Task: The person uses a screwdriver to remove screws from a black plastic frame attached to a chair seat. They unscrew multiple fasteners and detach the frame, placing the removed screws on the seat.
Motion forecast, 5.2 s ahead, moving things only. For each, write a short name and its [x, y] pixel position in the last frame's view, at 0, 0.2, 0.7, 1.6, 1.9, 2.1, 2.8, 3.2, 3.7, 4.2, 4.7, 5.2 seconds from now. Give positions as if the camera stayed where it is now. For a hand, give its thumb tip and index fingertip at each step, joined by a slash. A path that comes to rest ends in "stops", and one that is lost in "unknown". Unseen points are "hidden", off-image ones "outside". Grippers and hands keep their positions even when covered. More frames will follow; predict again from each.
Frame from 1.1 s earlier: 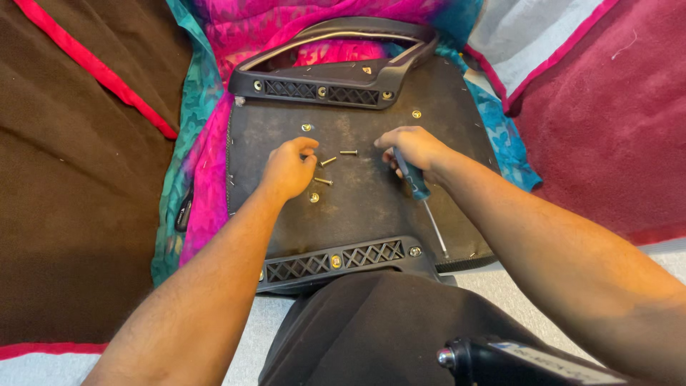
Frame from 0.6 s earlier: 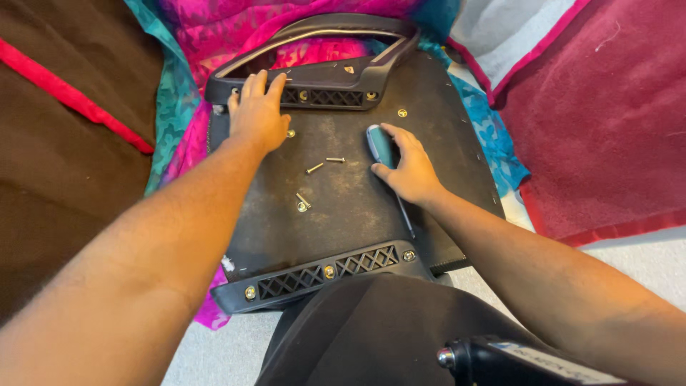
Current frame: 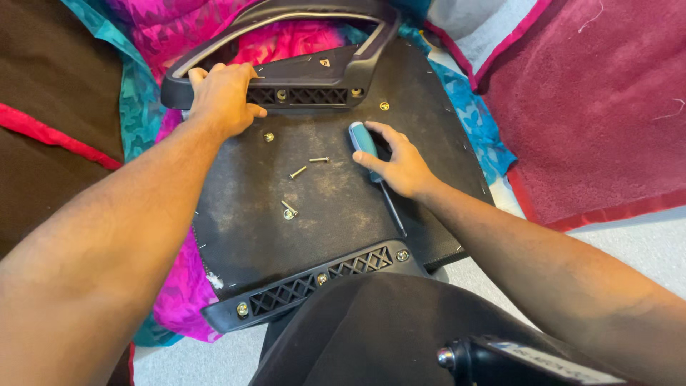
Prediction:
black plastic armrest frame: [287, 62] [331, 66] [424, 120] [444, 131] [432, 135] stops
metal screw: [319, 160] [319, 160] [319, 160] [319, 160] [318, 128] [317, 114] [315, 57] [323, 44] [316, 45] [323, 47] [323, 57] [319, 61]
left hand: [263, 116]/[252, 81] [285, 126]/[280, 91] [338, 130]/[359, 101] [282, 154]/[282, 138] [311, 167]/[312, 154] [304, 145]/[301, 139] [316, 63]/[316, 55] [322, 48]/[323, 42] [320, 51]/[318, 43] [321, 55]/[322, 43] [304, 83]/[300, 73] [291, 189]/[285, 163]
right hand: [361, 157]/[370, 125] [475, 105]/[438, 95] [413, 217]/[418, 159] [378, 166]/[395, 118] [318, 191]/[317, 170] [305, 230]/[302, 191] [312, 207]/[310, 145] [316, 203]/[311, 142] [313, 174]/[314, 145] [335, 54]/[333, 40] [330, 60]/[327, 56] [326, 63]/[325, 58]

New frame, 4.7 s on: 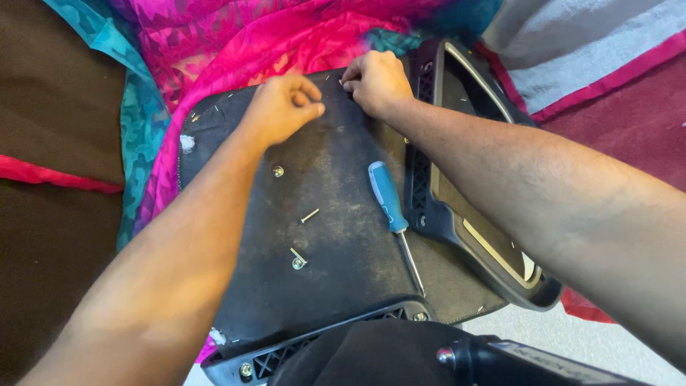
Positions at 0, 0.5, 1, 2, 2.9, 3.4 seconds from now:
metal screw: [310, 216] [310, 216] [289, 181] [263, 93] stops
left hand: [319, 111]/[315, 98] [303, 239]/[296, 207] [289, 184]/[284, 179] [268, 97]/[265, 87] [265, 97]/[261, 87] [261, 97]/[262, 87]
right hand: [349, 85]/[346, 80] [344, 87]/[343, 82] [347, 88]/[344, 79] [340, 81]/[336, 67] [339, 79]/[340, 70] [334, 91]/[340, 67]

